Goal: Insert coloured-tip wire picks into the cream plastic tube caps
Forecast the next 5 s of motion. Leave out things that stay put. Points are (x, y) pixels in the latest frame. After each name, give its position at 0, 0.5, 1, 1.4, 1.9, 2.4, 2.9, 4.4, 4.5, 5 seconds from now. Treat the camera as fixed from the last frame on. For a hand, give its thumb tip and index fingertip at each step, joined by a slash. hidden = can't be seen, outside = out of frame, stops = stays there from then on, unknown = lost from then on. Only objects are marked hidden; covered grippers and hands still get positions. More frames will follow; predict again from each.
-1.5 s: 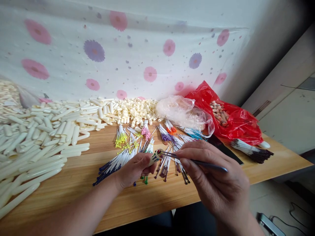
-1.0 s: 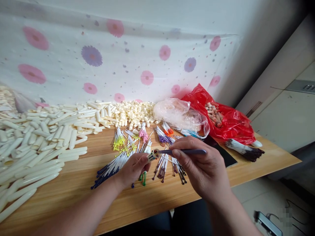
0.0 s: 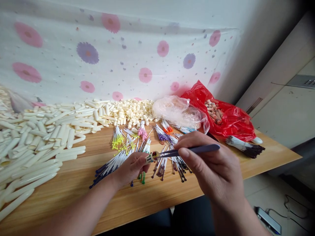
cream slotted plastic tube: (150, 158) (150, 157) (151, 159) (151, 160) (151, 161) (151, 158) (151, 157) (155, 157) (156, 158) (159, 160)
blue tweezers: (190, 151) (193, 163) (192, 163) (192, 166) (191, 169) (194, 169) (192, 166) (178, 149) (176, 150) (175, 150)
left hand: (144, 157)/(144, 172) (148, 159)/(154, 160) (149, 160)/(154, 163) (152, 162)/(154, 164) (152, 165)/(154, 165) (151, 166)/(154, 166) (150, 165)/(154, 166) (152, 161)/(154, 160) (153, 161)/(153, 160) (154, 161)/(153, 163)
right hand: (182, 151)/(176, 152) (185, 164)/(178, 157) (181, 168)/(174, 161) (180, 168)/(172, 163) (177, 173)/(169, 165) (180, 171)/(173, 163) (182, 168)/(174, 161) (163, 157)/(162, 154) (162, 159)/(162, 155) (166, 163)/(165, 157)

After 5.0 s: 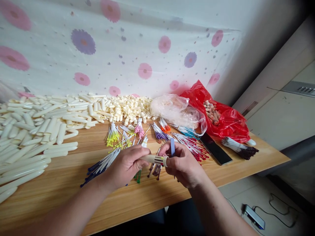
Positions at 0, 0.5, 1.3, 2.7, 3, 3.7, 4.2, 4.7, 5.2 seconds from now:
cream slotted plastic tube: (156, 159) (155, 159) (151, 158) (143, 147) (140, 148) (134, 148) (134, 148) (134, 148) (135, 145)
blue tweezers: (173, 149) (173, 150) (184, 163) (220, 145) (189, 146) (173, 147) (172, 148) (170, 149) (165, 151)
brown-tipped white wire pick: hidden hidden hidden (190, 145) (162, 157) (151, 156) (149, 156) (149, 157) (150, 153)
left hand: (150, 160)/(149, 162) (150, 162)/(149, 159) (148, 161)/(151, 160) (146, 154)/(142, 153) (151, 159)/(152, 159) (146, 159)/(144, 166) (148, 157)/(145, 164) stops
right hand: (163, 163)/(162, 156) (163, 161)/(161, 155) (166, 162)/(163, 162) (201, 147)/(204, 152) (176, 151)/(180, 155) (159, 146)/(160, 153) (158, 145)/(157, 153) (156, 146)/(155, 155) (149, 153)/(152, 154)

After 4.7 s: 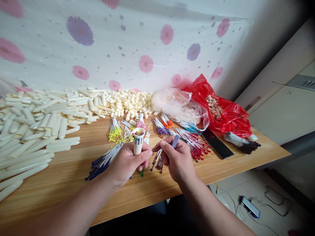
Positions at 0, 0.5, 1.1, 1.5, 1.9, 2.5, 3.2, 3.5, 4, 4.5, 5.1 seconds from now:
cream slotted plastic tube: (138, 142) (139, 139) (138, 139) (137, 139) (140, 142) (140, 153) (141, 154) (143, 155) (146, 152) (150, 148) (151, 145)
blue tweezers: (175, 144) (169, 146) (169, 144) (172, 144) (176, 144) (183, 159) (216, 226) (198, 212) (176, 171) (177, 155) (174, 157)
brown-tipped white wire pick: (154, 151) (155, 148) (153, 149) (152, 147) (154, 147) (154, 153) (156, 170) (154, 167) hidden hidden hidden
left hand: (153, 152)/(150, 159) (153, 150)/(152, 157) (153, 151)/(151, 159) (152, 150)/(152, 156) (154, 151)/(153, 156) (147, 147)/(150, 148) (149, 148)/(151, 149) (150, 148)/(151, 150) (146, 147)/(148, 144) (150, 154)/(146, 146) (150, 148)/(141, 154)
right hand: (160, 140)/(159, 149) (153, 147)/(156, 149) (155, 144)/(157, 147) (156, 145)/(156, 145) (158, 143)/(159, 143) unknown

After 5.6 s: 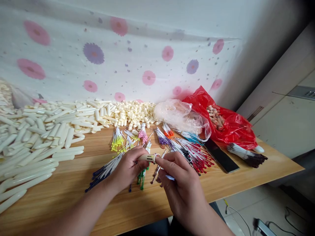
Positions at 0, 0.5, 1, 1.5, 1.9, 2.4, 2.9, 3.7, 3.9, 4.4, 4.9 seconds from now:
cream slotted plastic tube: (149, 159) (149, 161) (149, 163) (148, 163) (148, 166) (151, 163) (148, 164) (150, 171) (150, 171) (152, 171) (154, 166)
blue tweezers: (170, 177) (163, 187) (167, 194) (161, 192) (160, 192) (184, 185) (205, 177) (191, 168) (190, 167) (188, 163) (188, 159)
left hand: (150, 162)/(148, 165) (149, 160)/(147, 171) (149, 163)/(151, 174) (149, 166)/(150, 175) (147, 166)/(145, 178) (146, 162)/(145, 179) (142, 165)/(145, 180) (145, 167)/(141, 189) (145, 168)/(141, 190) (148, 169)/(141, 189) (156, 182)/(154, 176)
right hand: (164, 174)/(150, 159) (160, 180)/(149, 156) (159, 182)/(149, 164) (162, 177)/(147, 166) (166, 179)/(149, 174) (170, 173)/(160, 159) (186, 185)/(181, 168) (172, 172)/(169, 169) (171, 172)/(168, 168) (173, 166)/(170, 169) (174, 161)/(171, 164)

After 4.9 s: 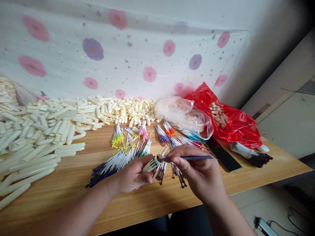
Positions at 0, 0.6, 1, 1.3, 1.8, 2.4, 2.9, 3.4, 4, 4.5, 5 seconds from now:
blue tweezers: (187, 159) (190, 161) (186, 162) (189, 167) (189, 183) (186, 186) (186, 170) (189, 174) (192, 173) (190, 178) (194, 175)
left hand: (154, 180)/(153, 174) (152, 170)/(161, 159) (153, 173)/(158, 169) (152, 173)/(145, 176) (153, 174)/(144, 178) (156, 172)/(146, 176) (151, 172)/(148, 170) (152, 166)/(156, 160) (150, 167)/(156, 162) (154, 172)/(157, 169) (153, 170)/(155, 170)
right hand: (172, 160)/(169, 163) (173, 161)/(169, 161) (170, 161)/(166, 162) (171, 167)/(166, 164) (164, 176)/(157, 174) (163, 175)/(156, 174) (171, 167)/(169, 165) (172, 168)/(167, 167) (173, 170)/(170, 168) (168, 175)/(162, 177) (173, 172)/(168, 171)

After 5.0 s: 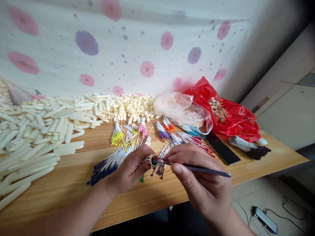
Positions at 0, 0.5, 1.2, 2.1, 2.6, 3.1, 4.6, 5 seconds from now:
cream slotted plastic tube: (151, 160) (151, 158) (151, 162) (143, 152) (141, 146) (141, 147) (144, 146) (137, 144)
blue tweezers: (194, 168) (201, 167) (192, 170) (231, 140) (176, 137) (166, 140) (156, 194) (161, 193)
brown-tipped white wire pick: hidden hidden hidden (176, 143) (154, 159) (151, 162) (156, 158) (151, 156)
left hand: (153, 165)/(155, 166) (151, 162)/(154, 163) (151, 167)/(158, 170) (152, 157)/(145, 161) (157, 152)/(157, 153) (156, 154)/(153, 159) (158, 154)/(156, 150) (153, 150)/(151, 147)
right hand: (173, 166)/(168, 165) (180, 164)/(175, 164) (171, 168)/(163, 168) (220, 134)/(220, 133) (169, 133)/(169, 136) (160, 145)/(154, 143) (154, 182)/(154, 183) (154, 181)/(151, 174)

